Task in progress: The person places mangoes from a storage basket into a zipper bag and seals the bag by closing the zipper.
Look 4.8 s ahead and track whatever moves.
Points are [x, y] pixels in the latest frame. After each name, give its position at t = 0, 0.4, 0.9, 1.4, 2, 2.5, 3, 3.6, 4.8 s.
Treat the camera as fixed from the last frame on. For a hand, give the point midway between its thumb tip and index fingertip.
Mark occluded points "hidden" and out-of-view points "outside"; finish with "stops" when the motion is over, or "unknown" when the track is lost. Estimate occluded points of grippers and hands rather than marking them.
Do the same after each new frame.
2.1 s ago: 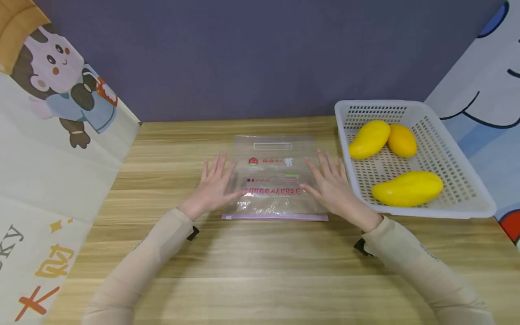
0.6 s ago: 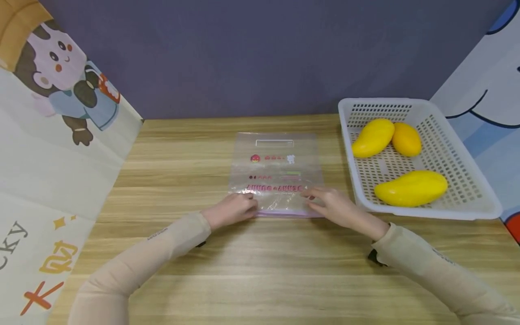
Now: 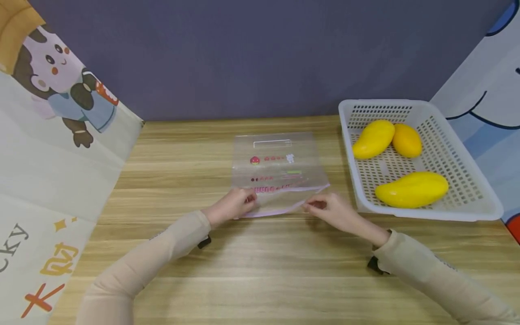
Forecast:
clear zipper bag with pink zip: [278, 174] [273, 172] [270, 171] [270, 168] [267, 164] stops
left hand: [259, 205] [260, 203] [260, 203] [256, 189] [243, 174] [249, 173] stops
right hand: [307, 208] [300, 203] [298, 193] [300, 191] [305, 192] [303, 191] [303, 195] [326, 194] [402, 173]

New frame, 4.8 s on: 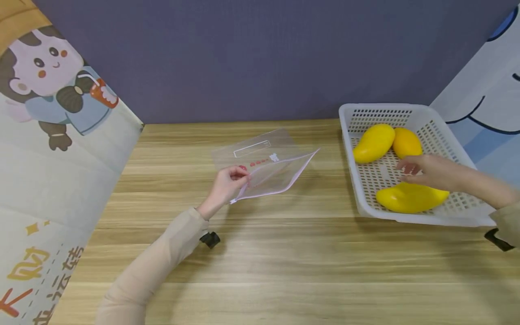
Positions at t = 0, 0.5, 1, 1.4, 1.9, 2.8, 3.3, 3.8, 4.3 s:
large yellow mango: [413, 196] [413, 196] [413, 195] [412, 195] [411, 197] [410, 186] [405, 168] [385, 161] [359, 159]
right hand: [403, 176] [413, 187] [417, 192] [419, 193] [417, 197] [412, 183] [408, 167] [391, 162] [364, 160]

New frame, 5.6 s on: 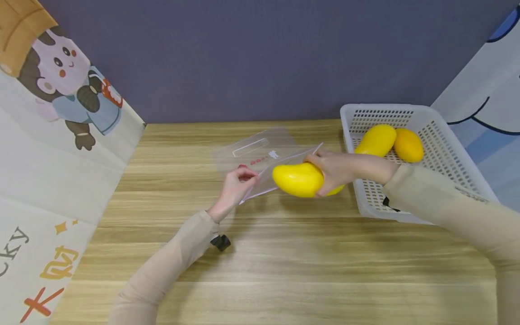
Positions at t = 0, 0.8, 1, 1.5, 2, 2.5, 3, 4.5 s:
large yellow mango: [306, 180] [304, 183] [301, 183] [293, 183] [283, 186] [277, 184] [267, 180] [262, 175]
left hand: [260, 179] [269, 178] [270, 180] [273, 180] [271, 181] [270, 181] [272, 181] [266, 180]
right hand: [314, 180] [305, 183] [303, 183] [297, 184] [288, 185] [284, 186] [281, 185] [291, 190]

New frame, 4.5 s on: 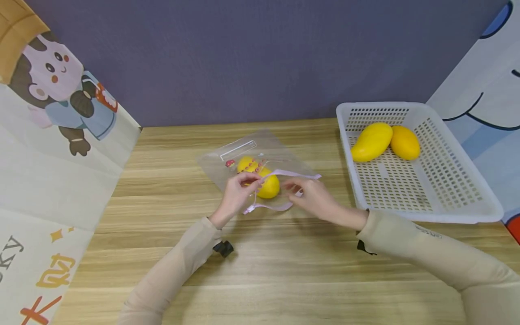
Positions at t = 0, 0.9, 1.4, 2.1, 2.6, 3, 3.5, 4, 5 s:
right hand: [288, 191] [334, 152] [353, 134] [372, 131] [378, 136] [376, 143] [373, 147] stops

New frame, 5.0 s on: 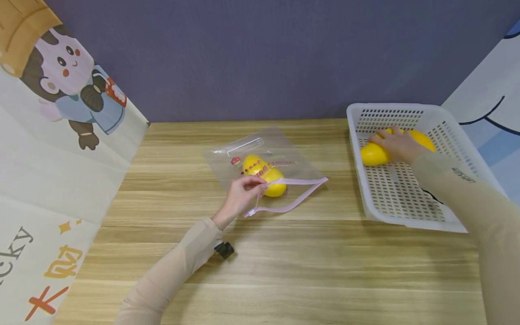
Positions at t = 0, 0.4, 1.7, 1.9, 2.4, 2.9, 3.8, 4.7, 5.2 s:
medium yellow mango: [383, 149] [386, 148] [389, 143] [389, 142] [379, 143] [363, 148] [326, 170] [304, 195] [298, 200]
left hand: [267, 186] [268, 186] [267, 185] [267, 185] [268, 183] [268, 183] [268, 180] [267, 176] [266, 175]
right hand: [384, 152] [387, 148] [392, 142] [390, 142] [379, 143] [363, 148] [325, 170] [305, 197] [299, 204]

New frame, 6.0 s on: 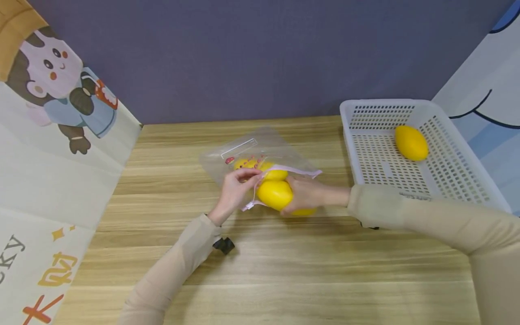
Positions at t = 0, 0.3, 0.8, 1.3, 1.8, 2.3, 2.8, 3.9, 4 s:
medium yellow mango: [284, 197] [280, 195] [273, 190] [263, 186] [258, 181] stops
right hand: [285, 198] [283, 194] [273, 189] [269, 188] [273, 189] [270, 185] [280, 184] [314, 169] [320, 163]

